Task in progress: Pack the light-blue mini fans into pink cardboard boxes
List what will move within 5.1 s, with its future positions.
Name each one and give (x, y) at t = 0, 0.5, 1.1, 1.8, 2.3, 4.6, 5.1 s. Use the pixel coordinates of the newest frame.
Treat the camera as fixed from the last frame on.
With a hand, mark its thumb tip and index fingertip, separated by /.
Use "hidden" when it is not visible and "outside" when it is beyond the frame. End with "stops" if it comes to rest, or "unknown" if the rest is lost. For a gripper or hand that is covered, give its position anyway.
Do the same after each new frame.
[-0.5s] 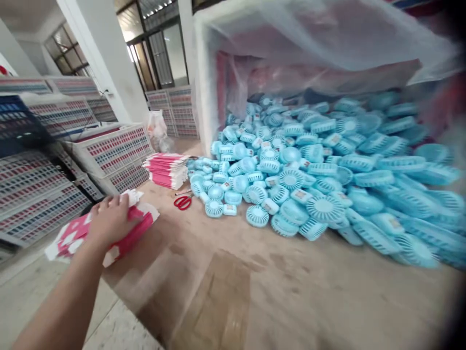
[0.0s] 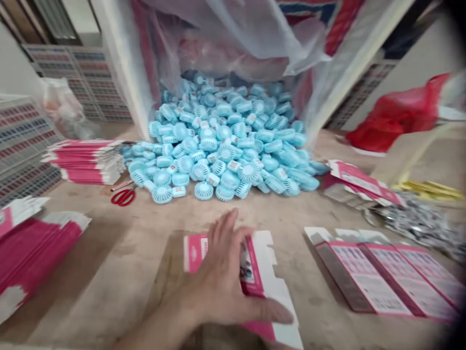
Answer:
pink cardboard box: (244, 277) (283, 297) (279, 286) (246, 272) (225, 275) (334, 273) (334, 273)
pink cardboard box: hidden hidden hidden hidden hidden (247, 282) (261, 288)
left hand: (292, 345)/(259, 243) (296, 328)/(270, 267) (291, 282)/(290, 260) (234, 245)/(246, 246) (202, 221)/(199, 209) (287, 323)/(254, 230) unknown

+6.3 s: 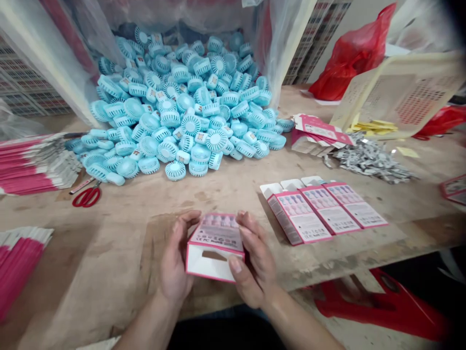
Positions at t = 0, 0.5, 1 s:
pink cardboard box: (216, 247) (204, 250) (214, 236)
light-blue mini fan: (175, 171) (175, 171) (150, 178)
left hand: (190, 223)/(205, 219) (198, 220)/(195, 200) (142, 166)/(153, 167)
right hand: (233, 257)/(241, 230) (223, 266)/(225, 237) (217, 256)/(221, 231)

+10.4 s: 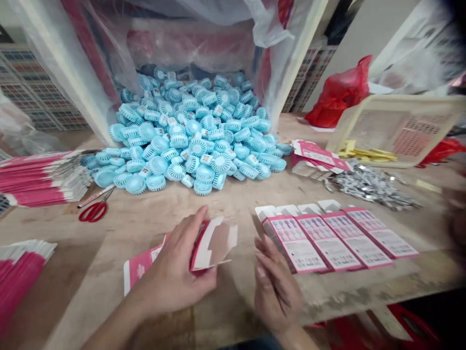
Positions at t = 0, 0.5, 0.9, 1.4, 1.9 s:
pink cardboard box: (211, 245) (236, 279) (246, 268) (227, 257) (219, 264)
left hand: (215, 269)/(205, 205) (246, 272)/(237, 240) (238, 265)/(254, 253) (203, 234)/(220, 241) (185, 207)/(181, 198)

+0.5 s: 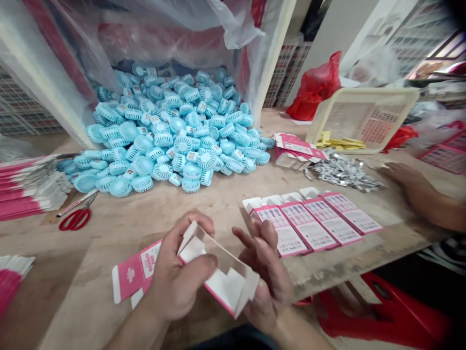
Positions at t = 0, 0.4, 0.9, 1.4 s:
pink cardboard box: (217, 269) (227, 258) (214, 251) (209, 259)
left hand: (226, 261)/(219, 232) (220, 256)/(234, 243) (189, 231)/(207, 236) (172, 206)/(169, 198)

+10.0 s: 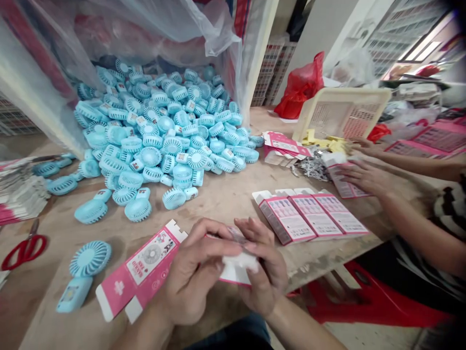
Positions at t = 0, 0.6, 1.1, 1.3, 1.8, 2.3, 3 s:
pink cardboard box: (237, 261) (214, 260) (214, 257) (213, 256) (215, 258) (280, 224) (280, 227)
pink cardboard box: (142, 270) (142, 270) (142, 270) (142, 270) (142, 270) (142, 270) (207, 254)
light-blue mini fan: (178, 197) (178, 197) (178, 197) (184, 193) (217, 260) hidden hidden
left hand: (223, 263)/(241, 253) (198, 241)/(208, 240) (194, 231)/(199, 217) (182, 193)/(179, 183) (207, 280)/(206, 221) (262, 235)/(256, 219) (246, 263)/(191, 233)
right hand: (251, 268)/(243, 254) (231, 280)/(233, 259) (224, 291)/(226, 260) (221, 285)/(222, 255) (217, 290)/(217, 259) (274, 246)/(261, 233) (244, 262)/(219, 241)

